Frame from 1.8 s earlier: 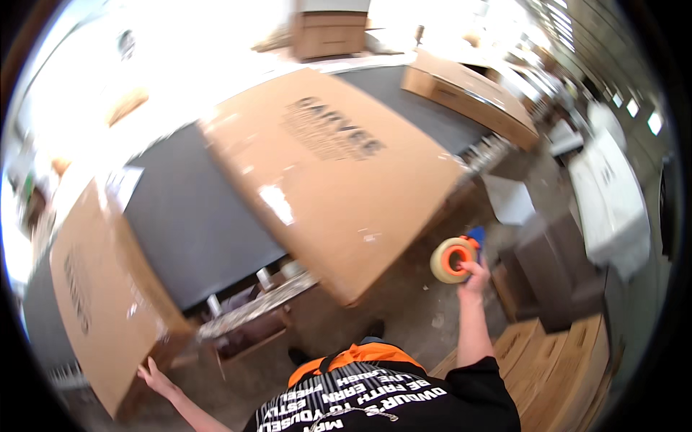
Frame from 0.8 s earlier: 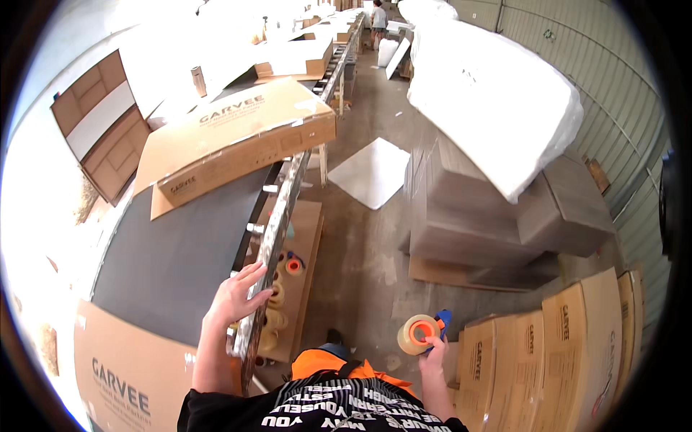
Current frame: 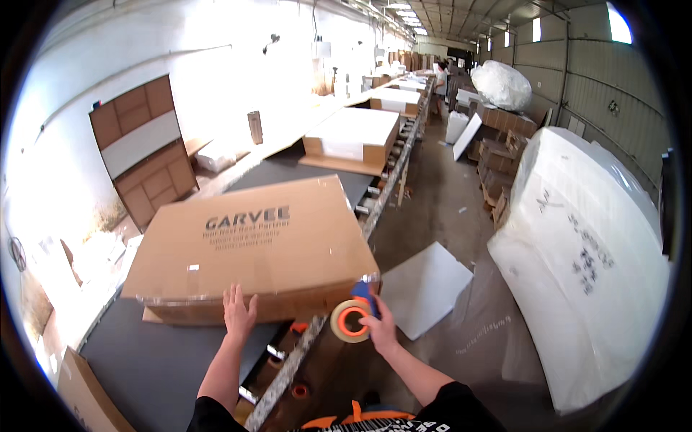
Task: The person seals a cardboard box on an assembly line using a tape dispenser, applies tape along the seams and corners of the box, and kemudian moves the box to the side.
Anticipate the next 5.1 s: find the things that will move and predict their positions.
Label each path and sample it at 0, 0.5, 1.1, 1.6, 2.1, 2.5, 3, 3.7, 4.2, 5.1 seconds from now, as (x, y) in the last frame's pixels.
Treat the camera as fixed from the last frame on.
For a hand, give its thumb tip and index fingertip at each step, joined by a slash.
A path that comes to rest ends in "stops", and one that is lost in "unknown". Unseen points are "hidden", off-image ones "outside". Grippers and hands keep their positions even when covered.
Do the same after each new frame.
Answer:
blue and orange tape dispenser: (355, 315) (273, 263) (279, 177) stops
large GARVEE cardboard box: (251, 246) (256, 248) (258, 242) (258, 224) (249, 251) (242, 252) (244, 251) (268, 261) (310, 242) (305, 234)
left hand: (256, 301)/(238, 287) (264, 305)/(249, 292) (216, 312)/(207, 307) (258, 271)/(251, 271) (263, 248)/(254, 245) (167, 277)/(154, 279) (149, 259)/(143, 268) (179, 313)/(168, 333) (290, 348)/(273, 367) (298, 358)/(293, 363)
right hand: (361, 320)/(367, 296) (276, 253)/(284, 247) (351, 298)/(356, 288) (357, 214)/(352, 211) (339, 175)/(340, 170) (303, 220)/(326, 211) (304, 221)/(328, 211) (303, 195)/(311, 197) (369, 211)/(372, 211) (383, 222)/(386, 208)

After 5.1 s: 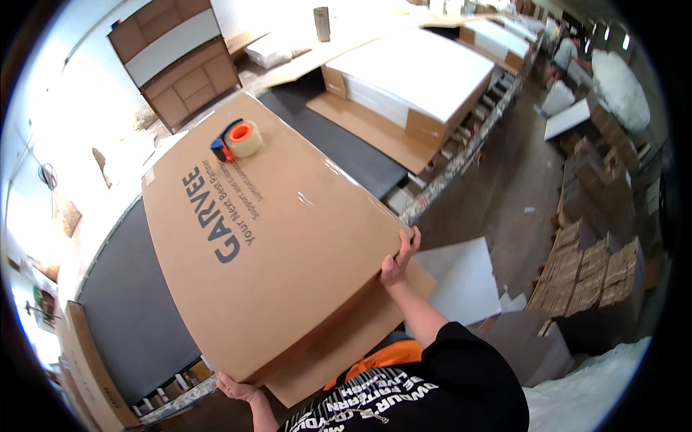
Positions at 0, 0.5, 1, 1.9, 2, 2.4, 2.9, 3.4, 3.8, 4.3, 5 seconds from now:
blue and orange tape dispenser: (238, 139) (238, 139) (238, 139) (224, 146) (217, 152) (282, 202) (313, 196) (352, 157) (412, 233) (406, 266) (370, 359)
large GARVEE cardboard box: (265, 243) (286, 229) (292, 223) (238, 236) (228, 245) (239, 253) (236, 255) (236, 257) (234, 255) (266, 238) (234, 266)
left hand: (221, 374)/(220, 372) (267, 358)/(225, 357) (319, 315)/(300, 285) (376, 267)/(365, 226) (373, 249)/(356, 224) (380, 249)/(357, 212) (370, 250)/(350, 209) (366, 255)/(347, 217) (362, 258)/(345, 232) (353, 272)/(335, 238) (284, 367)/(252, 336)
right hand: (387, 257)/(404, 232) (382, 229)/(394, 205) (428, 252)/(412, 255) (243, 164)/(225, 138) (233, 161)/(214, 147) (286, 200)/(284, 185) (322, 179)/(311, 165) (355, 143)/(334, 126) (406, 230)/(399, 220) (389, 286)/(391, 275) (383, 349)/(377, 330)

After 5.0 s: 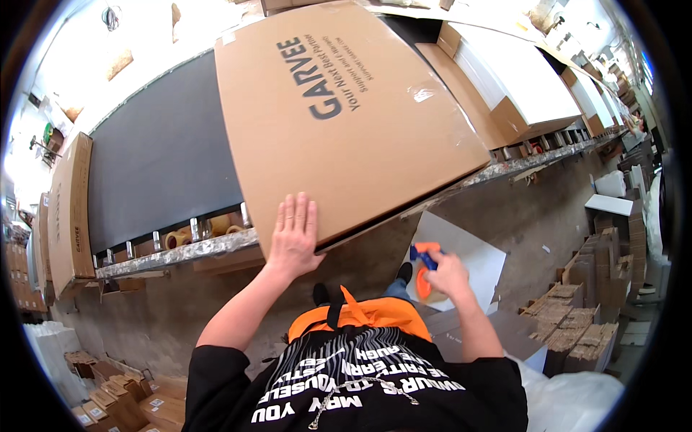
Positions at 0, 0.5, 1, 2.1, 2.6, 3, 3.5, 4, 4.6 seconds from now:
blue and orange tape dispenser: (426, 270) (320, 229) (367, 271) (487, 211) (419, 227) (401, 231) (259, 296) (229, 260) (294, 278)
large GARVEE cardboard box: (341, 124) (307, 124) (319, 127) (388, 99) (394, 93) (370, 103) (310, 140) (314, 151) (311, 150)
left hand: (327, 251)/(318, 201) (304, 257)/(288, 215) (292, 257)/(274, 218) (446, 187)/(440, 150) (445, 193)/(443, 186) (444, 193)/(446, 192) (319, 239)/(321, 233) (269, 260)/(276, 250) (252, 264)/(290, 246)
right hand: (429, 271)/(428, 252) (316, 230)/(322, 214) (340, 284)/(344, 271) (490, 207)/(472, 193) (429, 227)/(426, 210) (412, 231)/(416, 213) (263, 299)/(282, 276) (227, 257)/(246, 239) (300, 286)/(318, 265)

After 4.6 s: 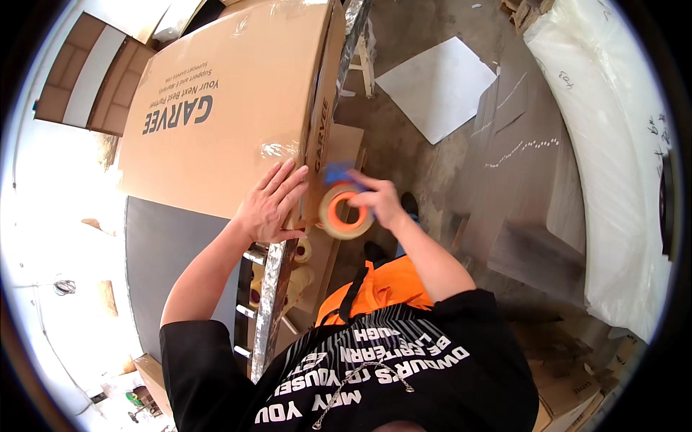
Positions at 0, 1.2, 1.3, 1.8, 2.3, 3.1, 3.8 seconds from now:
blue and orange tape dispenser: (345, 205) (443, 135) (432, 120) (403, 54) (350, 48) (390, 119) (444, 62)
large GARVEE cardboard box: (227, 113) (240, 78) (244, 79) (250, 64) (253, 52) (253, 59) (230, 49)
left hand: (304, 235)/(305, 184) (334, 74)/(340, 41) (335, 38)/(328, 9) (334, 44)/(322, 39) (356, 76)/(322, 41) (357, 78)/(335, 62) (342, 53)/(330, 53)
right hand: (354, 202)/(347, 176) (449, 137)/(452, 115) (438, 123)/(439, 102) (410, 55)/(404, 39) (353, 41)/(330, 43) (409, 115)/(382, 126) (444, 61)/(441, 55)

